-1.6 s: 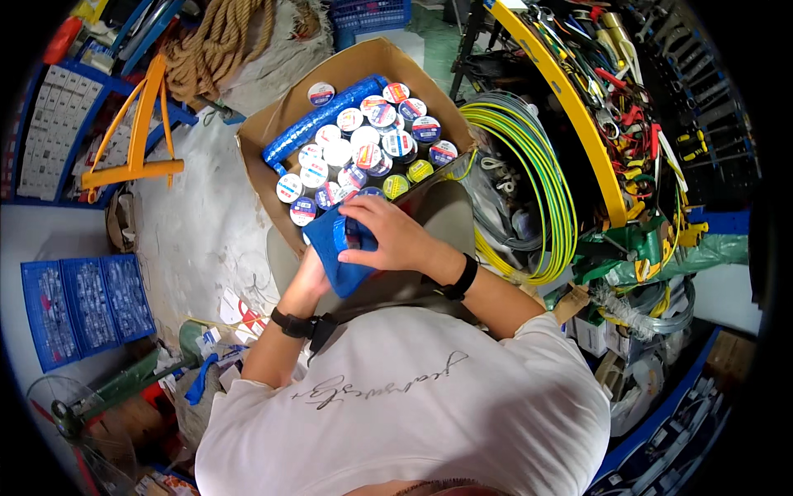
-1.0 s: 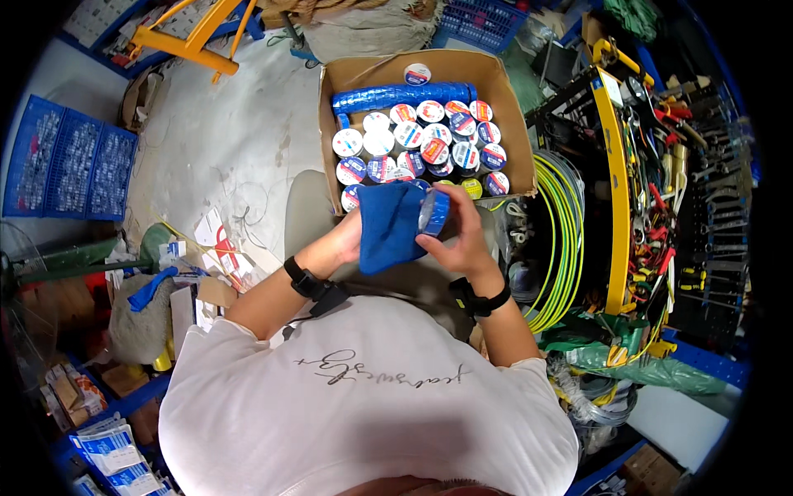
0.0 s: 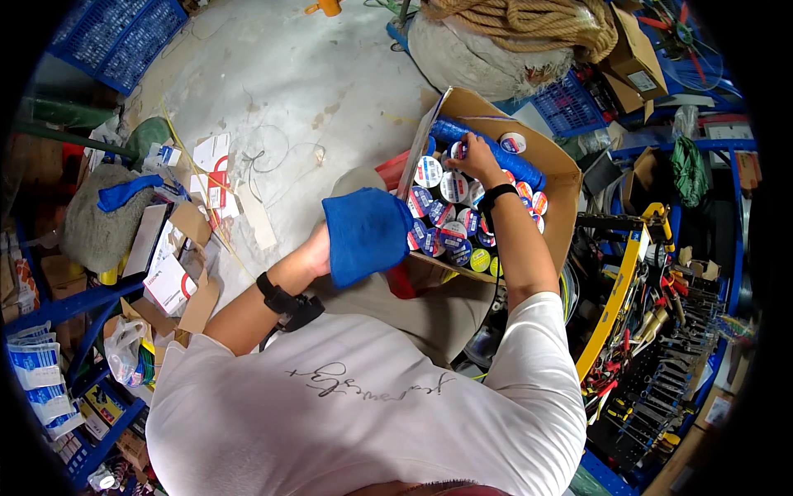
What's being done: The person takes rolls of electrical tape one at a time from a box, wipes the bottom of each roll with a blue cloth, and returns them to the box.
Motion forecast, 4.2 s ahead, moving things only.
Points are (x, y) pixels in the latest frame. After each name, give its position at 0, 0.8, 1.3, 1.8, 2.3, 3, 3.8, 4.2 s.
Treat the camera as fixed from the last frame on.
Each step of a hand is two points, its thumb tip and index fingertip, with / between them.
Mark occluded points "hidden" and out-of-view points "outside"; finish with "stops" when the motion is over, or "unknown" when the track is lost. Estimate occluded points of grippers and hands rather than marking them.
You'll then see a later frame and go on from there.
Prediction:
blue cloth: (365, 233) (363, 227) (385, 236) (361, 243) (369, 241) (387, 250) (372, 238) (371, 235)
tape roll with purple and red label: hidden hidden (530, 246) (521, 234) (551, 249) (542, 279) (503, 227) (509, 242)
left hand: (358, 199)/(384, 207) (356, 191)/(386, 198) (385, 197)/(415, 210) (355, 209)/(388, 212) (364, 208)/(394, 211) (391, 216)/(416, 223) (373, 204)/(399, 207) (369, 198)/(399, 204)
right hand: (448, 163)/(463, 140) (459, 163)/(448, 144) (529, 259)/(537, 244) (512, 251)/(527, 223) (537, 256)/(560, 241) (529, 276)/(552, 274) (494, 239)/(511, 217) (511, 248)/(532, 223)

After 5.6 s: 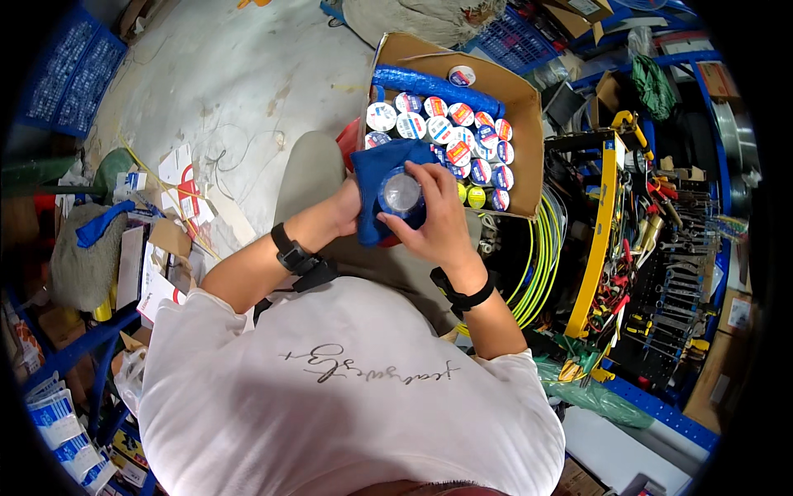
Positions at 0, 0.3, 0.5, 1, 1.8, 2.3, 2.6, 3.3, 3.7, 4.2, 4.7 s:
blue cloth: (377, 180) (376, 186) (384, 198) (410, 192) (396, 210) (411, 228) (387, 238) (395, 216) (403, 229) (409, 227) (407, 223)
blue tape roll with white label: (400, 196) (401, 204) (433, 210) (463, 202) (443, 207) (448, 220) (425, 263) (434, 243) (452, 252) (455, 260) (449, 256)
left hand: (387, 157)/(418, 171) (391, 166)/(417, 175) (400, 162)/(428, 171) (428, 162)/(450, 175) (410, 177)/(429, 191) (429, 200)/(441, 206) (393, 209)/(413, 220) (408, 185)/(439, 190) (424, 208)/(444, 213) (430, 211)/(448, 213) (424, 208)/(444, 214)
right hand: (389, 220)/(406, 168) (396, 223)/(409, 173) (423, 238)/(438, 180) (445, 224)/(475, 182) (425, 215)/(444, 182) (437, 227)/(461, 197) (417, 276)/(438, 241) (417, 262)/(452, 223) (430, 264)/(464, 233) (434, 273)/(465, 246) (424, 270)/(458, 242)

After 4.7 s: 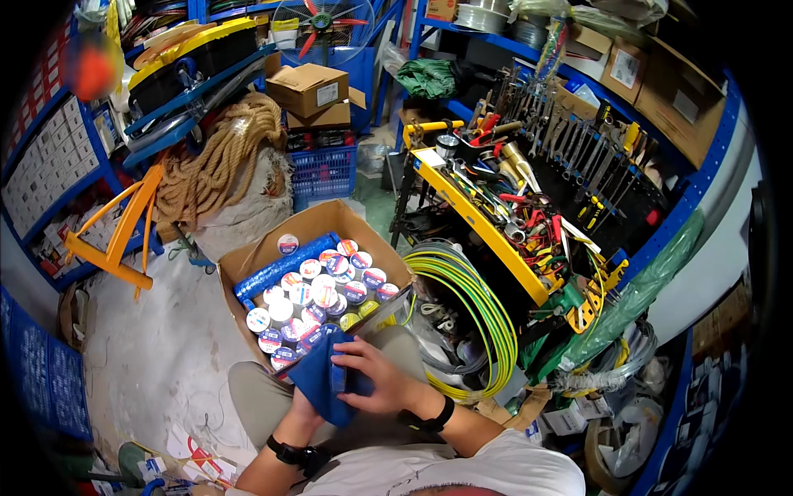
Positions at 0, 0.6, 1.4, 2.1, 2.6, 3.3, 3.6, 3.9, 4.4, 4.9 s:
blue cloth: (317, 376) (321, 385) (327, 392) (334, 377) (326, 389) (330, 392) (331, 389) (338, 389) (314, 373) (310, 373)
blue tape roll with white label: (338, 373) (336, 368) (340, 367) (344, 383) (338, 379) (346, 363) (346, 366) (348, 357) (343, 354) (322, 389)
left hand: (315, 358)/(339, 347) (320, 363)/(338, 355) (321, 367)/(341, 361) (325, 360)/(340, 354) (321, 366)/(338, 359) (323, 369)/(339, 363) (325, 366)/(339, 359) (327, 369)/(342, 361) (306, 371)/(317, 349) (304, 370)/(318, 358)
right hand: (345, 396)/(336, 360) (343, 382)/(332, 353) (340, 385)/(335, 345) (350, 403)/(338, 365) (343, 394)/(340, 354) (344, 378)/(348, 340) (341, 382)/(345, 338) (345, 370)/(344, 330) (338, 376)/(348, 322) (339, 403)/(308, 375)

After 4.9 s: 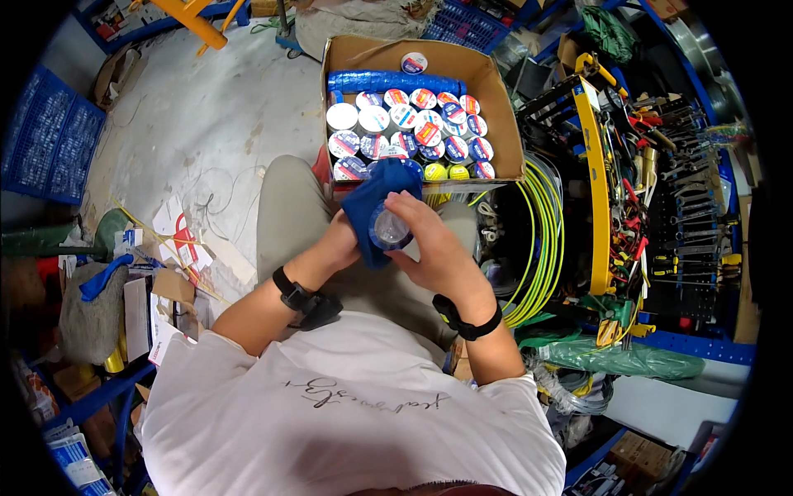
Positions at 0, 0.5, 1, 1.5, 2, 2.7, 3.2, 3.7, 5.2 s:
blue cloth: (375, 201) (363, 217) (343, 199) (289, 198) (293, 195) (293, 198) (288, 198) (295, 199) (296, 194)
blue tape roll with white label: (392, 227) (393, 202) (427, 108) (405, 96) (407, 99) (420, 72) (404, 99) (403, 100) (372, 103)
left hand: (373, 194)/(393, 189) (369, 185)/(397, 186) (321, 173)/(356, 168) (263, 176)/(294, 165) (267, 177)/(296, 165) (265, 179)/(296, 168) (262, 179)/(292, 169) (267, 180)/(297, 172) (269, 176)/(298, 168)
right hand: (395, 252)/(390, 203) (394, 234)/(409, 181) (425, 129)/(436, 95) (403, 108)/(413, 83) (405, 111)/(416, 90) (410, 77)/(431, 65) (400, 117)/(408, 91) (399, 117)/(414, 91) (368, 112)/(384, 102)

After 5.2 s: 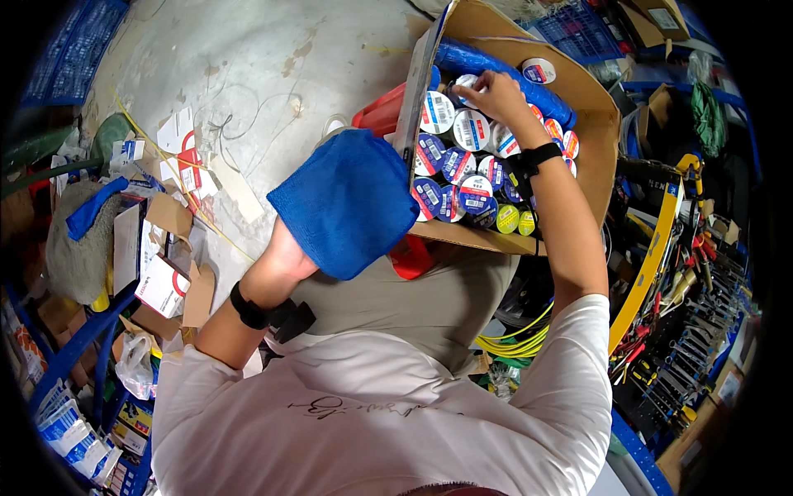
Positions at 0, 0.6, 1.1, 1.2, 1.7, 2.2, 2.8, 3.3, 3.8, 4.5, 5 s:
blue cloth: (344, 203) (331, 208) (407, 259) (412, 263) (412, 274) (432, 288) (434, 301) (433, 288) (420, 269) (414, 260) (410, 256)
blue tape roll with red-striped label: (434, 77) (447, 68) (458, 275) (451, 283) (456, 308) (511, 291) (499, 298) (489, 300) (457, 303) (446, 307) (445, 301)
left hand: (313, 169)/(354, 161) (303, 176)/(345, 165) (426, 220)/(459, 221) (435, 231)/(467, 234) (442, 257)/(463, 254) (446, 261)/(466, 258) (462, 276)/(482, 270) (457, 272)/(477, 261) (446, 260)/(464, 256) (438, 248)/(460, 247) (435, 244)/(459, 247)
right hand: (456, 95)/(478, 89) (460, 75)/(470, 67) (452, 298)/(469, 285) (432, 309)/(451, 292) (437, 321)/(483, 291) (483, 309)/(527, 279) (462, 310)/(520, 300) (463, 313)/(517, 287) (440, 317)/(480, 289) (421, 324)/(476, 295) (432, 322)/(472, 293)

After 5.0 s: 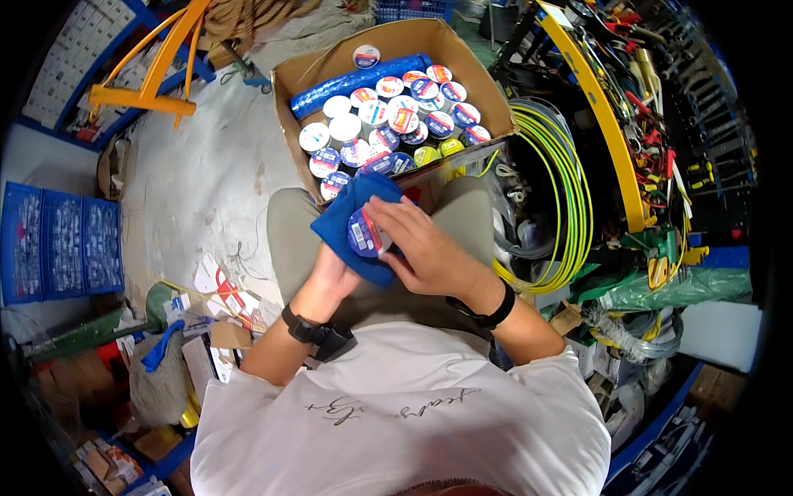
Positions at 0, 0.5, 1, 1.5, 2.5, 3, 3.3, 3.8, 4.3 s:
blue cloth: (338, 224) (341, 226) (335, 224) (332, 230) (327, 226) (282, 225) (263, 236) (261, 235) (272, 238)
blue tape roll with red-striped label: (368, 232) (371, 234) (369, 233) (365, 236) (358, 236) (391, 95) (375, 85) (384, 95) (381, 97)
left hand: (345, 204)/(373, 197) (346, 208)/(374, 201) (340, 206)/(372, 197) (340, 208)/(370, 200) (328, 206)/(360, 194) (257, 215)/(282, 194) (236, 237)/(256, 214) (233, 239)/(256, 216) (243, 239)/(266, 218)
right hand: (385, 261)/(372, 208) (385, 263)/(369, 217) (384, 262)/(368, 210) (379, 263)/(363, 211) (361, 261)/(338, 212) (389, 113)/(375, 75) (367, 97)/(369, 73) (376, 103)/(375, 83) (448, 99)/(439, 78)

